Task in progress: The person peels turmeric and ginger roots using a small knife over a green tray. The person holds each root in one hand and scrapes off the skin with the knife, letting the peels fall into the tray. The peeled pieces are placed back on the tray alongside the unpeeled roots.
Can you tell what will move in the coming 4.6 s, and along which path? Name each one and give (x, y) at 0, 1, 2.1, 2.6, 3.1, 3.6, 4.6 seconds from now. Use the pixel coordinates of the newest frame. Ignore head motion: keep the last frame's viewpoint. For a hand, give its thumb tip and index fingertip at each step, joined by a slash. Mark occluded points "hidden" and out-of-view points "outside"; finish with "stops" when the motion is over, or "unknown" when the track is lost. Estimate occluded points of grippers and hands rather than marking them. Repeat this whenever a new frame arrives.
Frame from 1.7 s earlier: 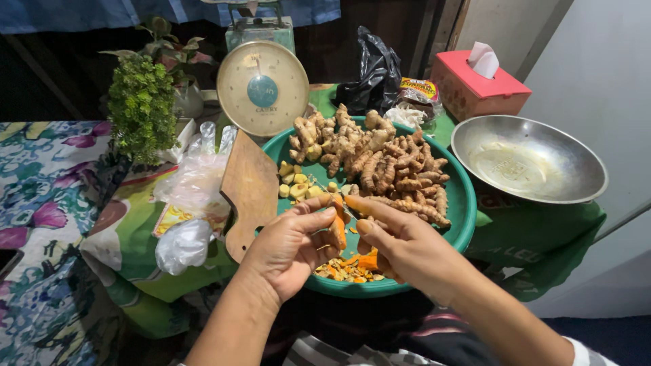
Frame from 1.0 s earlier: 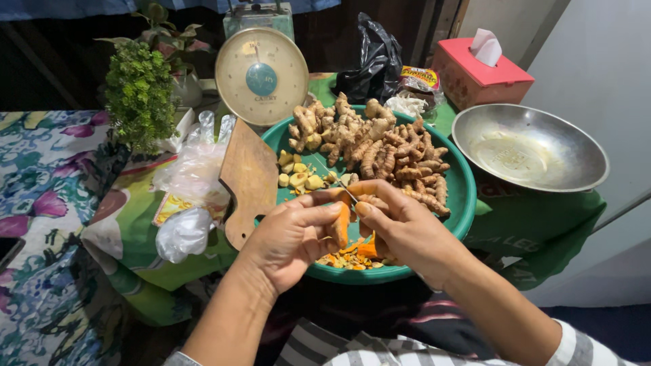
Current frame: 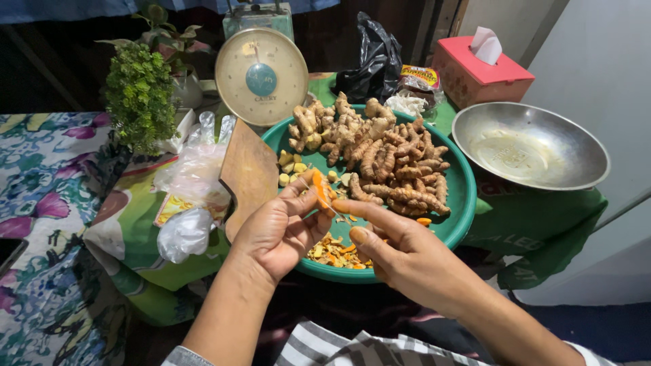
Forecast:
partly peeled orange turmeric root: (322, 190) (332, 199) (339, 201) (345, 209) (348, 209) (316, 192) (322, 191)
small metal knife: (345, 219) (336, 203) (353, 204) (352, 196) (360, 193) (340, 210) (341, 209)
left hand: (312, 192)/(314, 176) (321, 198)/(322, 186) (329, 193)/(331, 182) (332, 198)/(338, 189) (335, 205)/(341, 190) (309, 195)/(308, 180) (316, 199)/(317, 184)
right hand: (354, 234)/(335, 209) (349, 227)/(341, 202) (363, 217)/(348, 192) (360, 210)/(348, 196) (370, 202)/(354, 197) (354, 227)/(336, 199) (355, 227)/(338, 197)

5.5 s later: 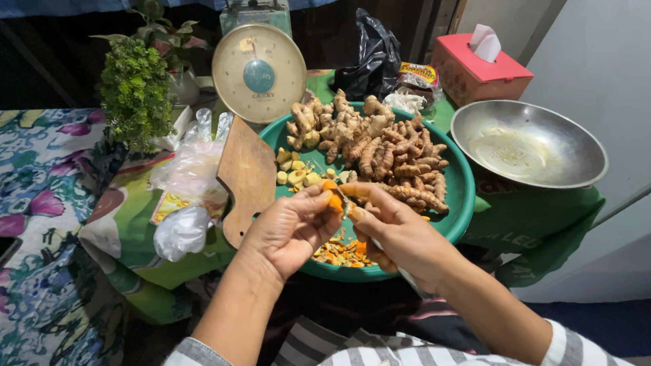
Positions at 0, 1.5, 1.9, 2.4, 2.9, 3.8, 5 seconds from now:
partly peeled orange turmeric root: (334, 197) (331, 193) (342, 206) (322, 195) (318, 189) (325, 192) (337, 198)
small metal knife: (348, 203) (349, 207) (355, 205) (350, 199) (338, 212) (341, 211) (353, 203)
left hand: (325, 196)/(327, 188) (323, 194)/(325, 183) (333, 205)/(338, 191) (321, 198)/(320, 179) (316, 211)/(310, 170) (322, 208)/(319, 179) (334, 207)/(338, 183)
right hand: (357, 217)/(343, 190) (359, 216)/(339, 195) (359, 210)/(347, 198) (363, 209)/(350, 199) (358, 228)/(337, 210) (345, 227)/(336, 201) (361, 215)/(346, 197)

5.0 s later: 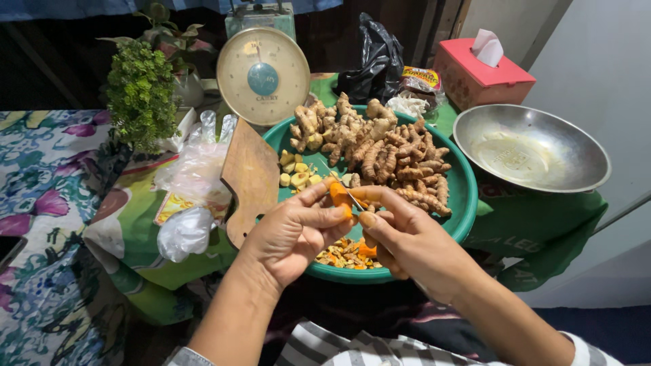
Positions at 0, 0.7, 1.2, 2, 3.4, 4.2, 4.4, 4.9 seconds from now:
partly peeled orange turmeric root: (341, 199) (339, 205) (346, 210) (323, 199) (320, 200) (324, 194) (327, 198) (338, 206)
small metal knife: (357, 204) (354, 209) (358, 205) (351, 207) (338, 219) (347, 215) (345, 209) (350, 208)
left hand: (338, 208)/(342, 184) (334, 215)/(338, 186) (339, 223)/(347, 192) (318, 210)/(318, 186) (317, 213)/(314, 192) (322, 209)/(317, 183) (329, 211)/(323, 185) (335, 210)/(336, 189)
right hand: (365, 217)/(349, 199) (363, 218)/(345, 201) (368, 217)/(351, 194) (365, 225)/(351, 208) (351, 238)/(335, 212) (358, 232)/(340, 203) (353, 228)/(341, 207) (357, 221)/(345, 201)

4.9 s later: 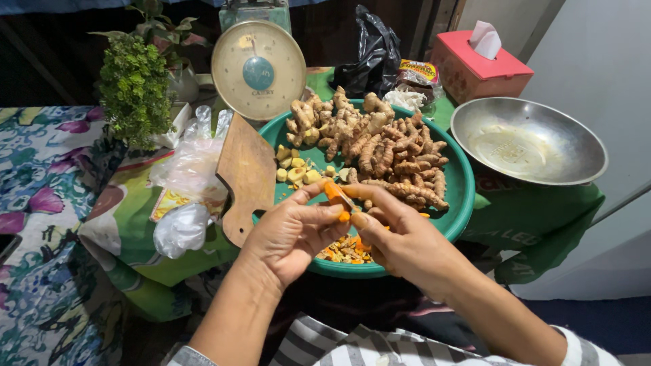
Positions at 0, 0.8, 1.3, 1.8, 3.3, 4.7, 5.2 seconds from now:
partly peeled orange turmeric root: (337, 201) (340, 206) (342, 205) (350, 215) (324, 201) (332, 207) (339, 202)
small metal knife: (349, 203) (350, 204) (355, 201) (359, 200) (348, 218) (349, 217) (371, 199)
left hand: (333, 205)/(334, 184) (334, 205)/(333, 183) (336, 202)/(337, 183) (345, 212)/(352, 190) (318, 205)/(318, 190) (326, 210)/(330, 198) (328, 200)/(329, 195)
right hand: (356, 216)/(343, 197) (357, 222)/(345, 198) (361, 214)/(347, 200) (363, 208)/(346, 195) (360, 228)/(340, 204) (355, 227)/(343, 206) (382, 203)/(360, 193)

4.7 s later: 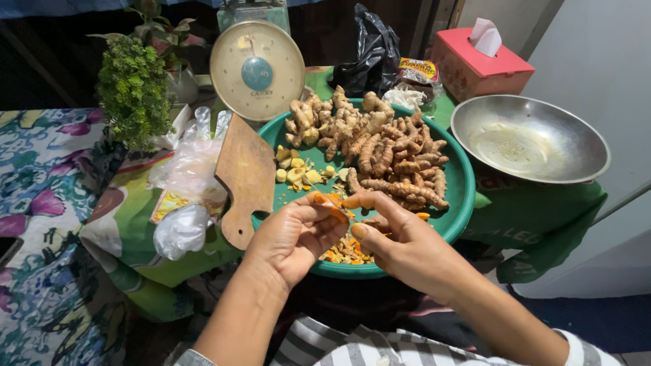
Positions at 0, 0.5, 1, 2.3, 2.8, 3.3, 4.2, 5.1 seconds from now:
partly peeled orange turmeric root: (331, 206) (338, 202) (333, 202) (335, 203) (333, 208) (343, 215) (346, 212) (342, 215)
small metal knife: (348, 217) (370, 199) (345, 204) (355, 202) (348, 217) (351, 211) (355, 200) (356, 211)
left hand: (325, 209)/(329, 198) (326, 199)/(328, 194) (321, 203)/(325, 188) (325, 203)/(328, 185) (321, 209)/(324, 186) (334, 207)/(334, 190) (334, 209)/(345, 192) (334, 211)/(341, 188)
right hand: (354, 227)/(341, 205) (380, 203)/(358, 193) (360, 225)/(341, 198) (367, 216)/(352, 196) (356, 228)/(340, 201) (356, 221)/(344, 203) (366, 218)/(351, 201) (365, 225)/(350, 197)

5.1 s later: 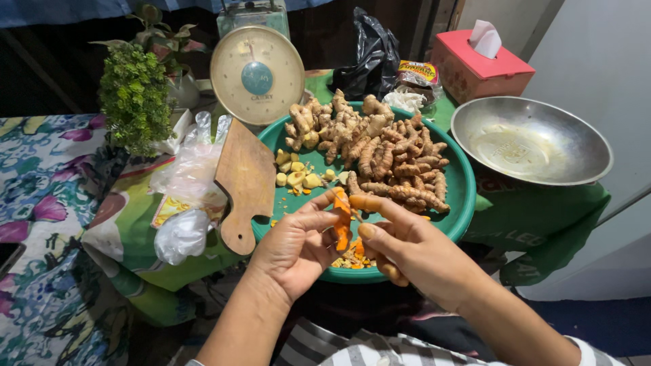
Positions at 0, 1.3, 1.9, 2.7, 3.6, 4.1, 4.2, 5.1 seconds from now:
partly peeled orange turmeric root: (342, 219) (342, 222) (345, 225) (346, 223) (343, 224) (352, 228) (345, 225) (353, 230)
small metal knife: (356, 215) (352, 214) (358, 217) (378, 207) (359, 217) (362, 207) (359, 214) (359, 206)
left hand: (334, 215)/(340, 191) (335, 214)/(336, 197) (337, 217)/(339, 199) (337, 216)/(342, 196) (336, 218)/(340, 199) (343, 216)/(345, 202) (338, 214)/(339, 200) (346, 216)/(348, 202)
right hand: (365, 228)/(349, 200) (355, 228)/(345, 206) (362, 230)/(349, 199) (386, 208)/(374, 229) (368, 232)/(351, 200) (372, 225)/(355, 201) (371, 228)/(354, 202) (372, 223)/(356, 207)

